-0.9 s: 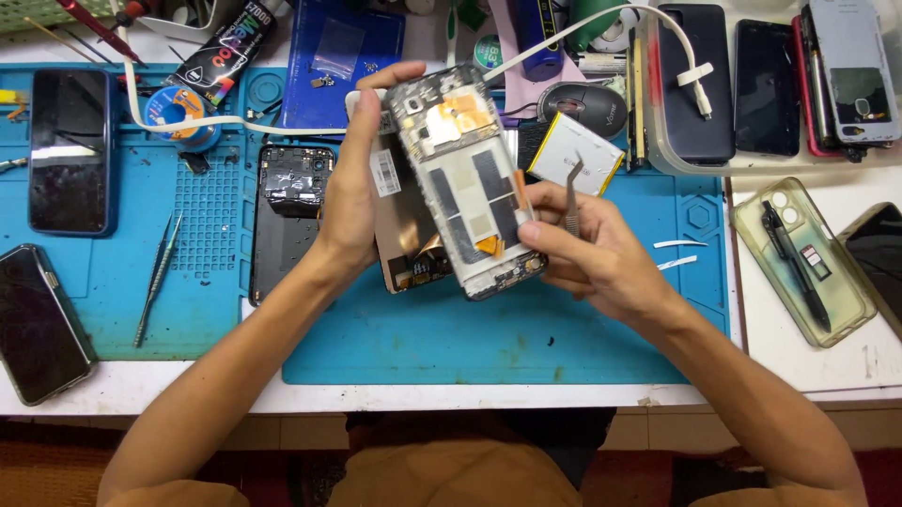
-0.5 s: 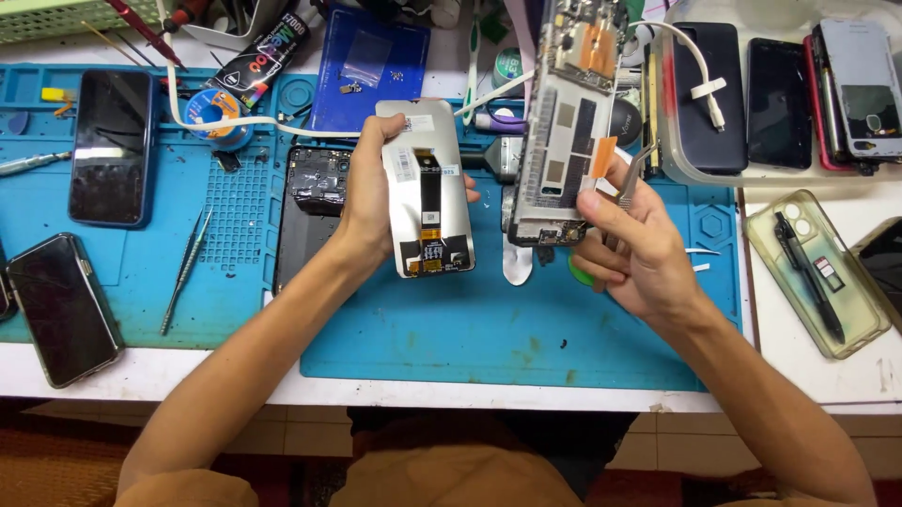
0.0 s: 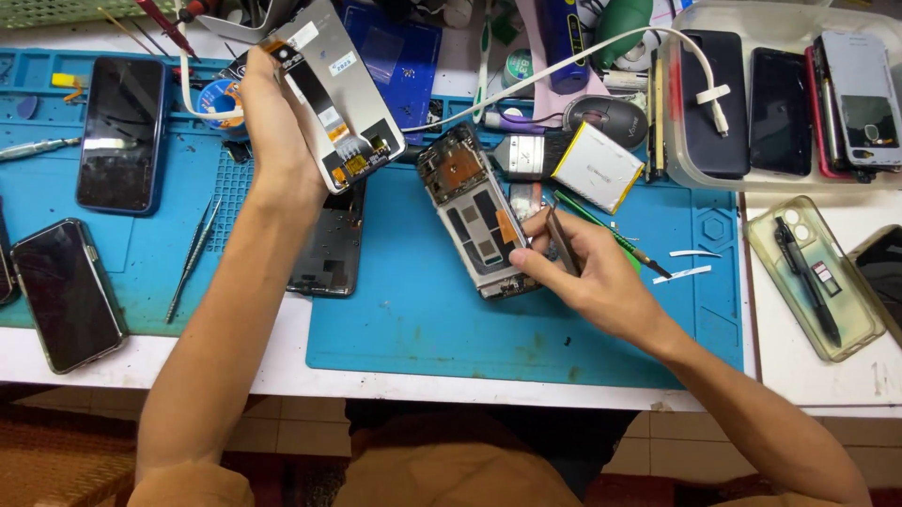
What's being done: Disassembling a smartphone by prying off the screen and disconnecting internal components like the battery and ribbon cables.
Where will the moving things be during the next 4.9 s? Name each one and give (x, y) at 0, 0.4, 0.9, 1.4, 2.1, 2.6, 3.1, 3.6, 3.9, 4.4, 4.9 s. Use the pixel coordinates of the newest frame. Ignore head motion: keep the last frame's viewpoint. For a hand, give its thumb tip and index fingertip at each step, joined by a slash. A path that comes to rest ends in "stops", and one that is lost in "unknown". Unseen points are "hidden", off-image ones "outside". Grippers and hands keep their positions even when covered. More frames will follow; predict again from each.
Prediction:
phone display panel with ribbon cable: (335, 96) (354, 99) (393, 101) (418, 90) (520, 190) (523, 205) (528, 224) (532, 221) (528, 221) (532, 221) (528, 237)
phone midframe chassis: (476, 211) (460, 238) (459, 259) stops
curved metal tweezers: (561, 242) (535, 250) (526, 262) (527, 248) (559, 287) stops
left hand: (274, 44)/(320, 55) (307, 54)/(331, 64) (337, 58)/(372, 63) (408, 121)/(396, 53) (526, 208)/(526, 147) (530, 193)/(539, 160) (531, 200)/(548, 191) (541, 197)/(559, 170) (542, 197)/(560, 182) (541, 195)/(553, 198) (526, 208)/(533, 205)
right hand: (514, 253)/(529, 255) (502, 260)/(492, 260) (499, 268)/(503, 242) (519, 253)/(521, 225) (547, 215)/(540, 191) (547, 216)/(542, 208) (544, 212)/(544, 235) (545, 202)/(540, 229) (566, 194)/(538, 232) (533, 219)/(542, 240) (545, 231)/(549, 253)

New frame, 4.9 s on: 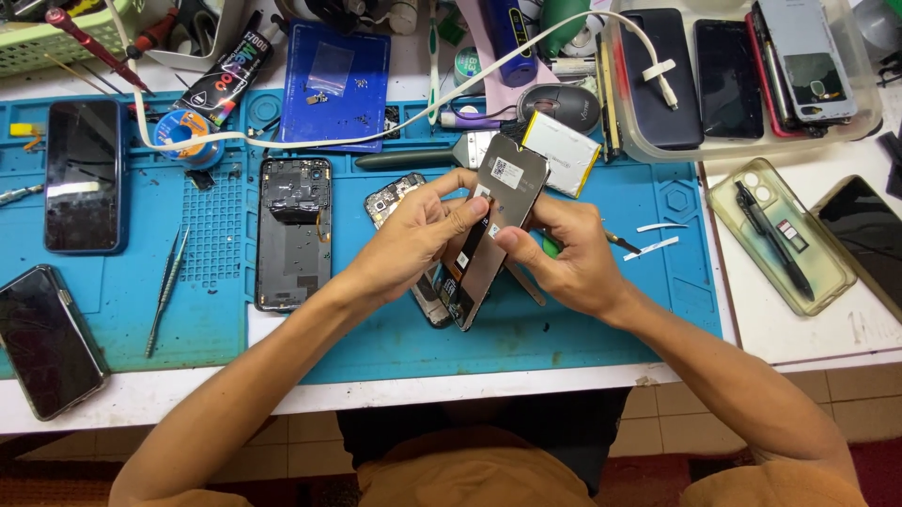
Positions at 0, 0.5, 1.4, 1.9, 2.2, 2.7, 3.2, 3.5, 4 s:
phone display panel with ribbon cable: (492, 228) (455, 220) (471, 209) (669, 223) (667, 232) (691, 241) stops
phone midframe chassis: (421, 253) (421, 253) (421, 253) (421, 253) (421, 253) (421, 253) (427, 256) (440, 271) (430, 206)
left hand: (485, 200)/(493, 196) (463, 185)/(505, 182) (468, 194)/(460, 128) (480, 192)/(498, 178) (417, 205)/(453, 198) (381, 281)/(471, 248) (400, 283)/(469, 255) (400, 295)/(473, 232) (389, 213)/(439, 161)
right hand: (504, 221)/(513, 242) (503, 202)/(514, 239) (467, 243)/(482, 149) (636, 257)/(663, 184) (641, 256)/(658, 207) (532, 230)/(530, 200) (524, 162)/(523, 154) (522, 172)/(517, 168) (518, 190)/(513, 187)

